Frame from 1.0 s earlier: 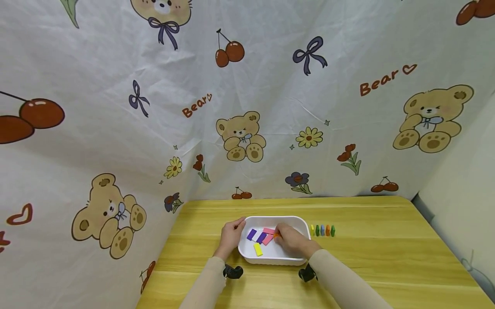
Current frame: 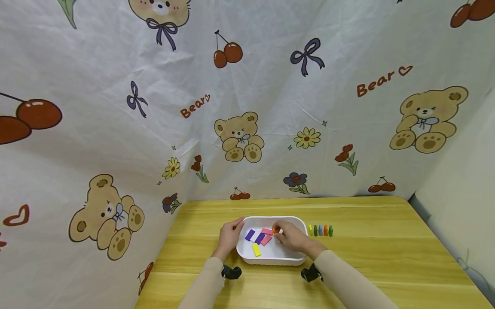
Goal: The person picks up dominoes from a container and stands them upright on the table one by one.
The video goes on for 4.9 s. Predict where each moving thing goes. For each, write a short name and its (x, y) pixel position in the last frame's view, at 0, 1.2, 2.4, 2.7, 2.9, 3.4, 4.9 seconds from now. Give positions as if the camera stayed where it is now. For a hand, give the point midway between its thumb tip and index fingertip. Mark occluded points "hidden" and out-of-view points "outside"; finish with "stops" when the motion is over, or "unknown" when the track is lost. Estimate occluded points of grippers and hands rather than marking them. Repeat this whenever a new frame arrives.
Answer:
orange domino: (276, 230) (292, 224) (315, 230) (315, 233) (315, 235) stops
right hand: (277, 235) (294, 229) (318, 232) (318, 237) (317, 239) stops

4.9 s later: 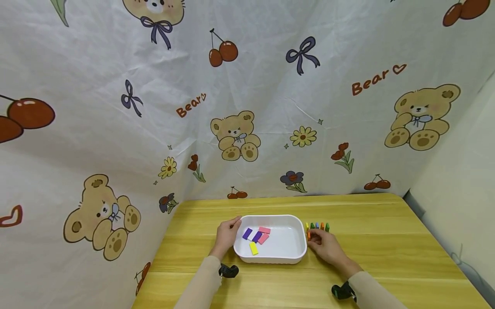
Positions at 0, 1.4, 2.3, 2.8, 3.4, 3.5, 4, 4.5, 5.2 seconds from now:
right hand: (312, 239) (303, 229) (276, 233) (270, 235) (266, 236) (265, 237) (263, 240) (264, 244) (263, 246)

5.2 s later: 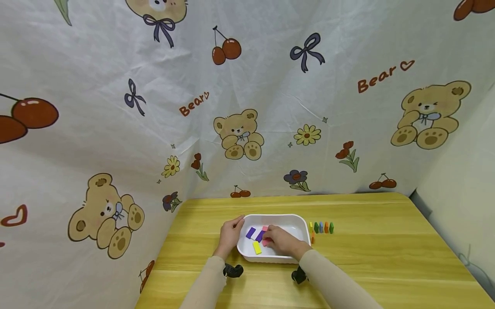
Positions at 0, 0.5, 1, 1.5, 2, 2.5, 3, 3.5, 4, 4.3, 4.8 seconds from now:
pink domino: (266, 242) (267, 239) (270, 236) (271, 234) (275, 234) (279, 233) (285, 231) (293, 230) (297, 230) (301, 229) (309, 230)
right hand: (267, 245) (269, 242) (273, 239) (273, 238) (277, 236) (282, 237) (288, 236) (296, 234) (300, 234) (305, 233) (312, 233)

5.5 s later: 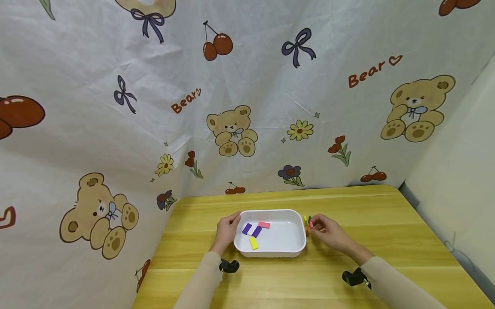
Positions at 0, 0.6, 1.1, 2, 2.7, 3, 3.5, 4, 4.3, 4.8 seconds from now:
right hand: (314, 228) (315, 233) (315, 234) (316, 233) (316, 227) (313, 223) (296, 221) (283, 222) (279, 221) (272, 223)

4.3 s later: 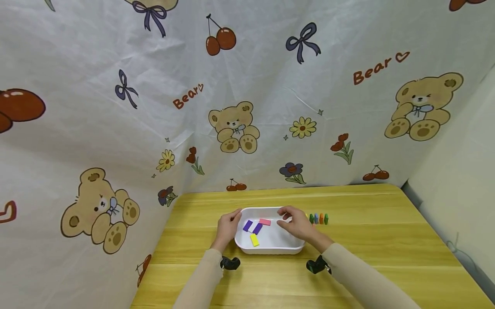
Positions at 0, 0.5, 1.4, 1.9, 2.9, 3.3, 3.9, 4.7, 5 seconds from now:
right hand: (281, 219) (274, 221) (265, 222) (268, 227) (268, 230) (269, 230) (270, 226) (274, 225) (276, 225)

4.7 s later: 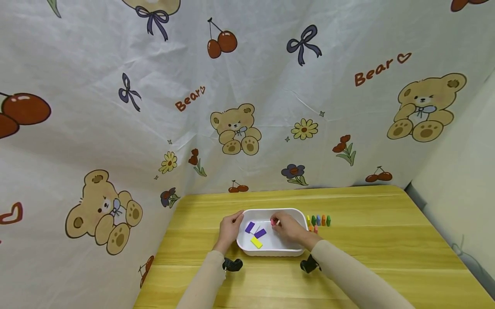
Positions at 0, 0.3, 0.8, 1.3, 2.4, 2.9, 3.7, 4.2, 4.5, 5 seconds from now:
pink domino: (274, 223) (275, 223) (279, 223) (288, 219) (314, 218) (322, 220) (321, 228) (322, 229) (321, 230) hidden
right hand: (275, 227) (277, 227) (281, 227) (290, 224) (317, 219) (324, 222) (324, 231) (324, 231) (325, 226) (312, 221)

